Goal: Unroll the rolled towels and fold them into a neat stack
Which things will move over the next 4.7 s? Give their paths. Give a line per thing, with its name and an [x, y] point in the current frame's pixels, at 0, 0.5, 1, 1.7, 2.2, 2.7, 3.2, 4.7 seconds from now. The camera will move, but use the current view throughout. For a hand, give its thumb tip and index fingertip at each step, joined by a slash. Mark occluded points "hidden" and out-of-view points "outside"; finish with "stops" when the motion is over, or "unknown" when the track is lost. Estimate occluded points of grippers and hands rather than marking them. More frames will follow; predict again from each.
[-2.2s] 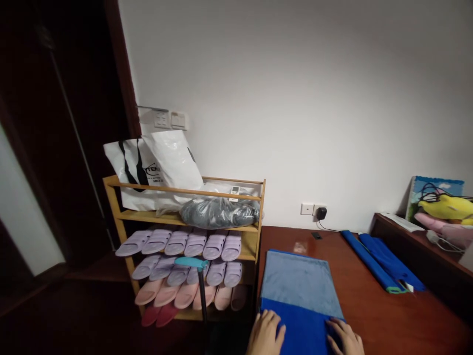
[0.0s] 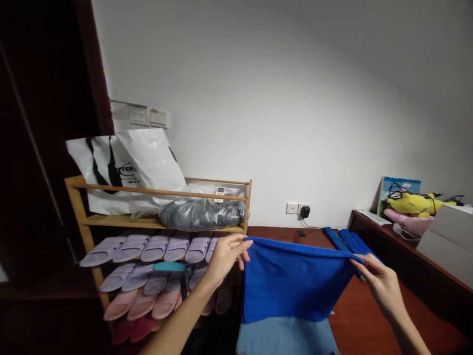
dark blue towel: [294, 281] [298, 304] [284, 291] [280, 281] [281, 284] [285, 289] [279, 282] [292, 319]
folded grey towel: [287, 336] [287, 336] [287, 336] [287, 336] [287, 336] [287, 336] [287, 336] [348, 306]
left hand: [253, 241]/[251, 242] [254, 241]/[251, 247] [261, 237]/[256, 243] [275, 251]/[272, 246] [250, 249]/[258, 244] [271, 320]/[278, 295] [272, 302]/[274, 285] unknown
right hand: [352, 263]/[349, 258] [355, 260]/[353, 257] [319, 251]/[319, 253] [290, 252]/[290, 250] [306, 255]/[300, 254] [273, 323]/[274, 297] [277, 302]/[277, 283] outside

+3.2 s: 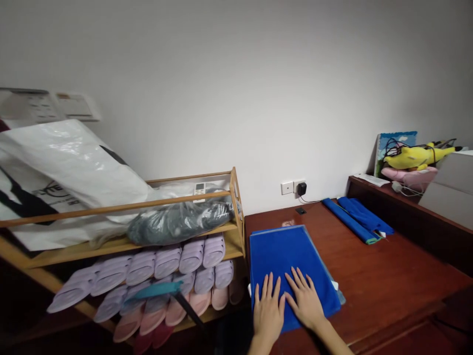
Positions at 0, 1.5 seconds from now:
dark blue towel: [287, 273] [307, 314]
folded grey towel: [323, 262] [375, 316]
right hand: [288, 295]/[285, 275] [347, 353]/[331, 349]

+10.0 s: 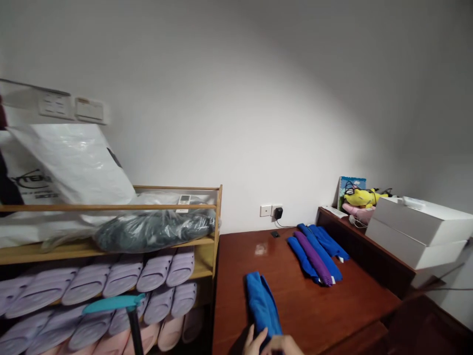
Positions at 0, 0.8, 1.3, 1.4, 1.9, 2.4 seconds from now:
bright blue towel: [263, 306] [267, 338] [270, 308] [269, 302] [271, 302] [275, 319]
left hand: [268, 326]/[265, 318] [253, 347]/[249, 328] [282, 332]/[282, 311] [271, 326]/[268, 307] [250, 331]/[253, 303] [233, 335]/[236, 314]
right hand: [266, 352]/[268, 350] [278, 327]/[277, 323] unknown

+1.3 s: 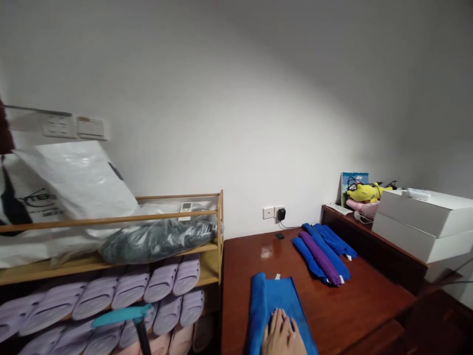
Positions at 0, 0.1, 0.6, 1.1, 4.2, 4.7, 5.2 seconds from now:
bright blue towel: [278, 311] [277, 305] [279, 304] [284, 321] [302, 304] [304, 313] [296, 315]
left hand: [292, 335]/[291, 313] [280, 329]/[276, 310] [259, 335]/[261, 306] [242, 340]/[245, 318] unknown

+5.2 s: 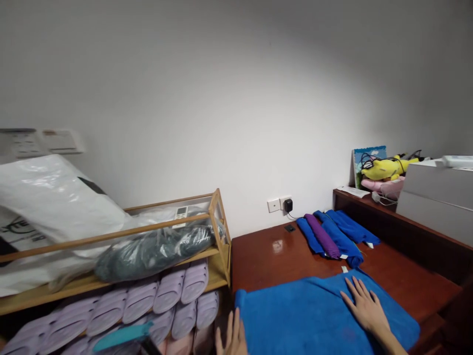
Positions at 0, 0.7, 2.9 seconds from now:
bright blue towel: [314, 319] [322, 312] [317, 287]
left hand: [250, 354]/[250, 314] [261, 295]/[255, 280] unknown
right hand: [344, 295]/[349, 277] [358, 284]/[362, 269] [341, 255]/[342, 242]

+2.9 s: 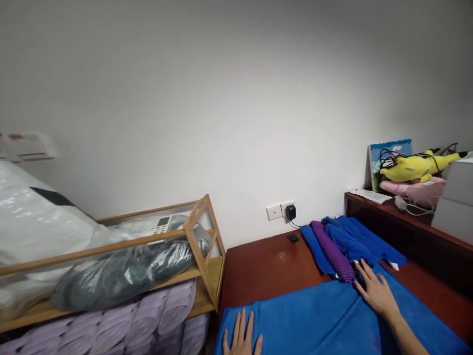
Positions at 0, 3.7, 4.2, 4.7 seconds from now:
bright blue towel: [325, 323] outside outside outside

